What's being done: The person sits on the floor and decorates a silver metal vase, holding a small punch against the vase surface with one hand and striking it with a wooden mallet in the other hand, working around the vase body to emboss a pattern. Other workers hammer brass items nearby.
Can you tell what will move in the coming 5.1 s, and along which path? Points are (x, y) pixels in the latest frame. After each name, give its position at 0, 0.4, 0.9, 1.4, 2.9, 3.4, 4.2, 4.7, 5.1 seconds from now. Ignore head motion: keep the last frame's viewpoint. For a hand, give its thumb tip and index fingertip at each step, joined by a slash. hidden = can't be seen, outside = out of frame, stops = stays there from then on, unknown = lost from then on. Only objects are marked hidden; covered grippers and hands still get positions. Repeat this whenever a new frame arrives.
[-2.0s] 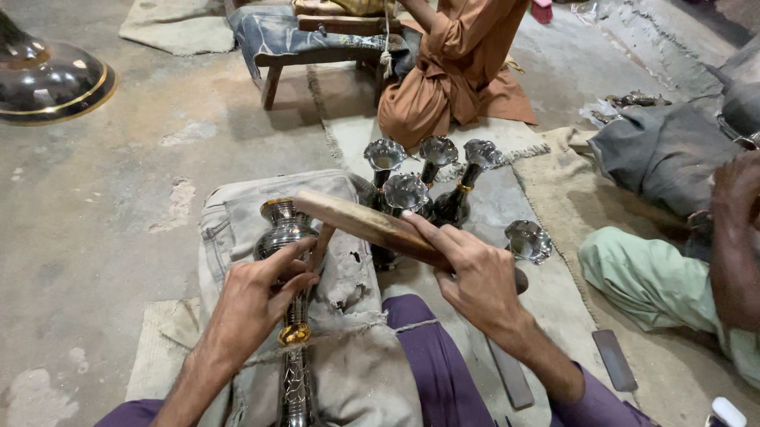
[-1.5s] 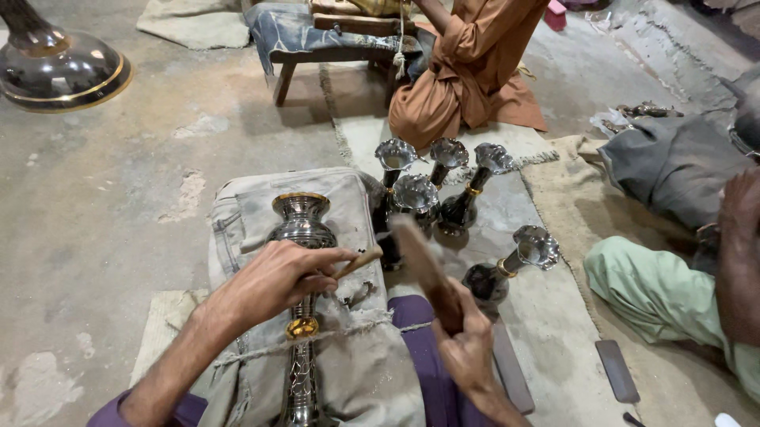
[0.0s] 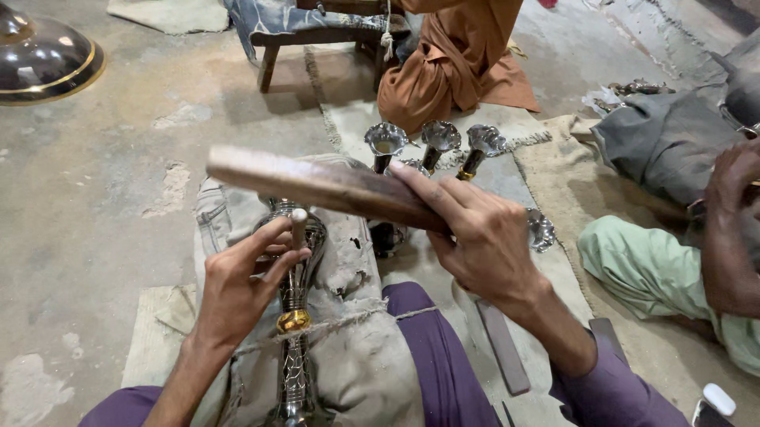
wooden mallet stick: (368, 196) (386, 209) (406, 220) (415, 235) (426, 238) (426, 242) (468, 210) (440, 241) (427, 237)
small punch chisel: (298, 234) (313, 233) (339, 236) (347, 244) (341, 239) (343, 237) (342, 231) (318, 210) (339, 220)
left hand: (298, 254)/(293, 215) (309, 255)/(310, 217) (322, 265)/(341, 219) (326, 265)/(348, 226) (323, 261)/(339, 226) (324, 259)/(336, 223) (323, 257)/(338, 216) (315, 233)/(324, 199) (323, 247)/(338, 208)
right hand: (428, 224)/(397, 167) (431, 237)/(406, 178) (433, 266)/(437, 219) (434, 289)/(437, 246) (447, 282)/(457, 244) (454, 284)/(457, 239) (455, 274)/(463, 238) (447, 296)/(455, 248) (421, 301)/(432, 261)

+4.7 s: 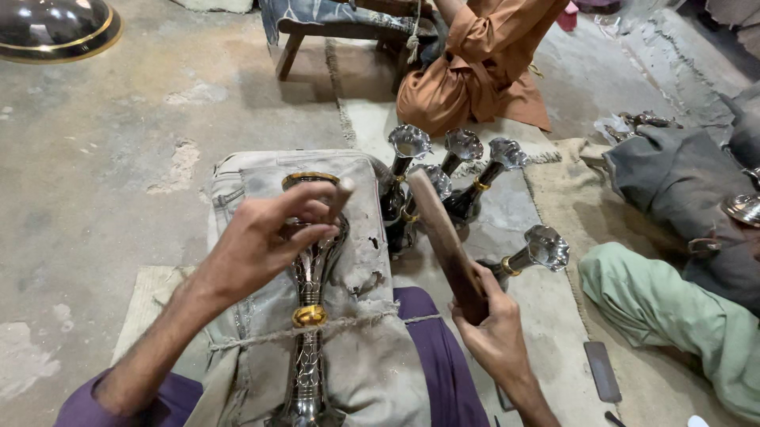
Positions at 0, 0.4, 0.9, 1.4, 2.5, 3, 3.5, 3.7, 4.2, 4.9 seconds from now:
wooden mallet stick: (450, 249) (438, 244) (492, 233) (497, 209) (412, 188) (399, 217) (415, 206) (392, 154) (381, 157) (432, 205)
small punch chisel: (337, 205) (357, 218) (371, 237) (362, 228) (311, 221) (305, 241) (310, 207) (310, 206) (330, 204) (359, 222)
left hand: (332, 228)/(345, 195) (338, 243)/(357, 206) (343, 255)/(376, 226) (339, 250)/(359, 220) (322, 239)/(308, 204) (315, 242)/(298, 214) (324, 232)/(306, 186) (321, 233)/(304, 189) (326, 233)/(324, 189) (337, 249)/(356, 208)
right hand: (452, 305)/(465, 258) (425, 307)/(440, 269) (448, 295)/(481, 255) (462, 282)/(487, 234) (454, 244)/(447, 175) (459, 222)/(430, 164) (453, 239)/(419, 175) (452, 208)/(431, 135) (437, 214)/(438, 145) (469, 256)/(474, 216)

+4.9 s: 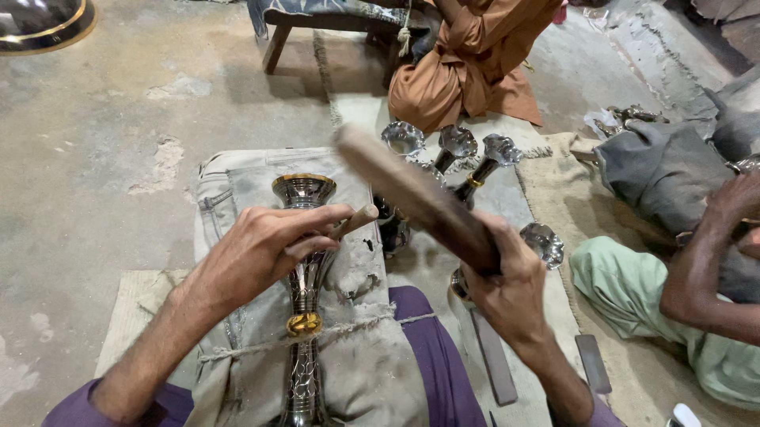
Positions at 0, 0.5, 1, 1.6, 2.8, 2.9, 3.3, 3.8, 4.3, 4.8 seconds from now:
wooden mallet stick: (427, 204) (417, 272) (476, 255) (521, 198) (455, 176) (463, 187) (461, 210) (394, 134) (421, 130) (480, 166)
small punch chisel: (353, 223) (369, 225) (373, 242) (359, 217) (324, 216) (322, 214) (308, 189) (303, 191) (326, 186) (355, 197)
left hand: (331, 252)/(350, 209) (345, 246)/(370, 213) (333, 248)/(372, 229) (336, 244)/(359, 201) (320, 238)/(314, 200) (320, 239)/(312, 199) (319, 221)/(305, 175) (319, 219)/(300, 178) (326, 217)/(322, 171) (337, 228)/(350, 183)
right hand: (465, 255)/(470, 216) (426, 302)/(428, 247) (455, 291)/(478, 259) (479, 259)/(516, 212) (491, 209)/(483, 136) (494, 220)/(462, 158) (486, 230)/(438, 173) (450, 158)/(403, 87) (465, 182)/(442, 108) (469, 228)/(480, 171)

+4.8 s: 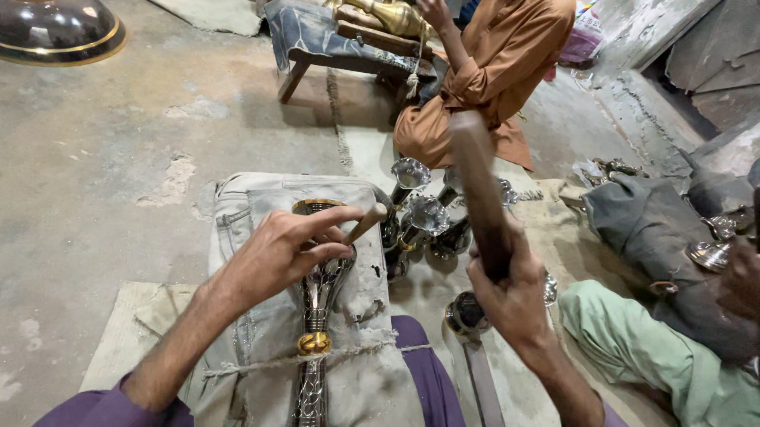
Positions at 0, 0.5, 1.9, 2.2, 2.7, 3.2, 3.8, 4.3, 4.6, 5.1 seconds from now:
wooden mallet stick: (483, 204) (429, 274) (471, 179) (435, 207) (439, 206) (464, 223) (436, 258) (483, 210) (450, 217) (431, 178)
small punch chisel: (365, 224) (378, 241) (346, 218) (334, 219) (325, 225) (327, 224) (348, 207) (363, 224) (358, 220) (325, 205)
left hand: (345, 253)/(361, 211) (351, 261)/(387, 228) (334, 247)/(342, 207) (332, 245)/(332, 209) (327, 251)/(318, 212) (328, 251)/(325, 214) (333, 235)/(346, 194) (342, 251)/(369, 210) (342, 247)/(361, 210) (325, 238)/(323, 198)
right hand: (469, 262)/(483, 209) (451, 323)/(449, 267) (489, 246)/(479, 181) (484, 231)/(452, 167) (481, 223)/(439, 162) (503, 251)/(464, 188) (469, 306)/(446, 234) (496, 271)/(498, 208) (495, 253)/(488, 193) (479, 205)/(441, 138)

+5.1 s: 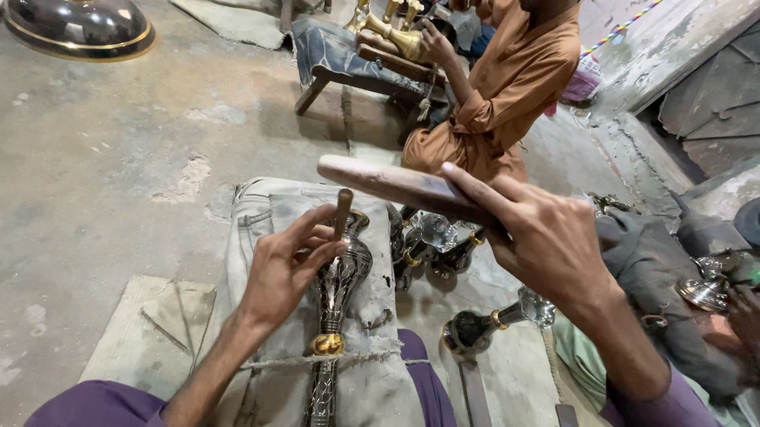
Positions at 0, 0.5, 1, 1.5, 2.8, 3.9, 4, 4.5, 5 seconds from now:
wooden mallet stick: (445, 197) (441, 182) (418, 170) (412, 174) (436, 178) (469, 183) (431, 237) (420, 296) (482, 253)
small punch chisel: (341, 215) (305, 224) (299, 224) (305, 219) (321, 211) (366, 230) (372, 237) (379, 231) (381, 239)
left hand: (338, 246)/(339, 208) (327, 250)/(308, 217) (323, 245)/(299, 216) (325, 245)/(305, 212) (334, 240)/(319, 202) (349, 253)/(368, 218) (351, 261)/(374, 229) (356, 256)/(386, 221) (356, 258)/(385, 225)
right hand: (488, 225)/(458, 161) (457, 180)/(394, 133) (445, 174)/(391, 128) (440, 176)/(381, 129) (464, 192)/(430, 146) (465, 253)/(472, 212) (454, 266)/(467, 233) (443, 328)/(442, 275) (478, 292)/(500, 245)

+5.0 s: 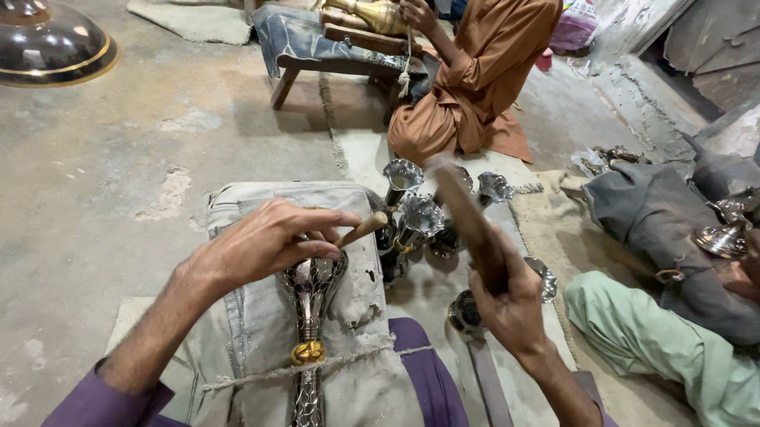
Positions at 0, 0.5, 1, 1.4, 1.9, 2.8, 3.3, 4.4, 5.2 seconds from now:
wooden mallet stick: (473, 231) (480, 185) (459, 141) (443, 200) (459, 181) (404, 146) (393, 135) (398, 133) (406, 127)
small punch chisel: (361, 231) (361, 219) (333, 209) (327, 207) (344, 210) (288, 211) (294, 208) (279, 210) (293, 207)
left hand: (338, 255)/(364, 216) (340, 249)/(359, 211) (329, 243)/(331, 202) (327, 238)/(326, 197) (328, 240)/(343, 196) (313, 237)/(289, 204) (316, 229)/(295, 199) (305, 234)/(277, 204) (314, 237)/(292, 201)
right hand: (474, 272)/(490, 221) (477, 250)/(478, 191) (485, 221)/(460, 152) (488, 229)/(453, 173) (487, 233)/(474, 172) (409, 150)/(353, 100) (412, 168)/(360, 95) (414, 150)/(360, 99) (400, 139)/(346, 100)

